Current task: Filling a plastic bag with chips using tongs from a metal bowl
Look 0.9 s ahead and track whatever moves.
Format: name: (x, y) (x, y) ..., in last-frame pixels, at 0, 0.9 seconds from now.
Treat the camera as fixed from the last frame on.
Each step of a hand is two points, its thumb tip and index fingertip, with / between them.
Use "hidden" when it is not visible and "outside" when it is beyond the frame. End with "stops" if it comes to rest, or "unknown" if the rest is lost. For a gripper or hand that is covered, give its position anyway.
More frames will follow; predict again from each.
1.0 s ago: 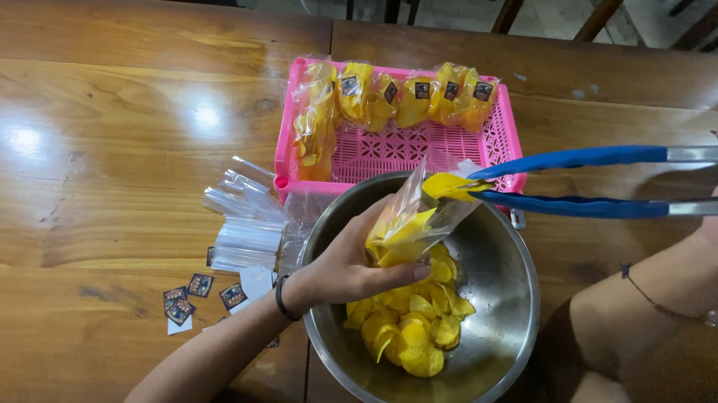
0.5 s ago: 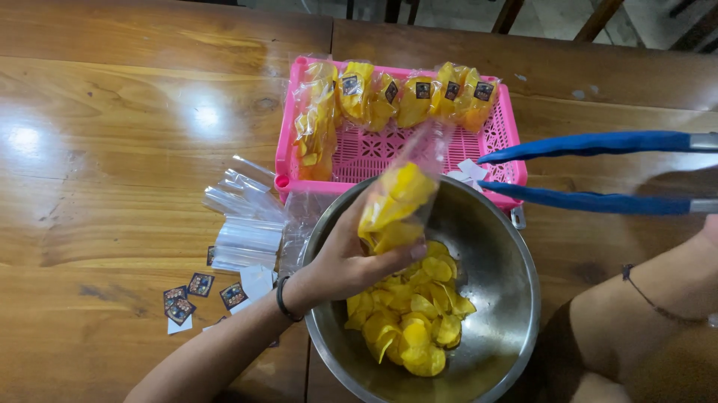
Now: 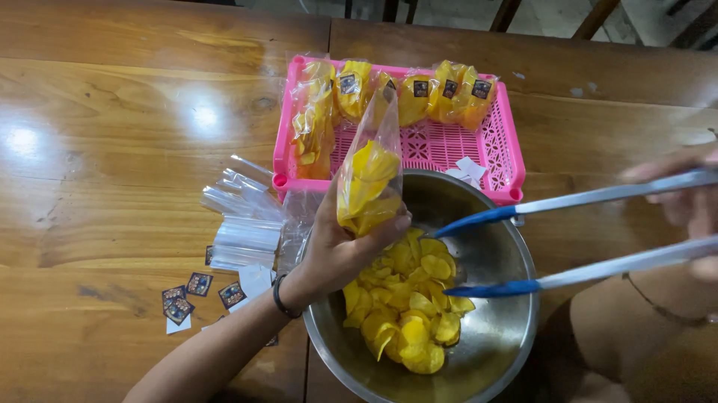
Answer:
blue-tipped metal tongs: (583, 237) (572, 186)
right hand: (653, 263)/(659, 168) (581, 203)/(601, 147)

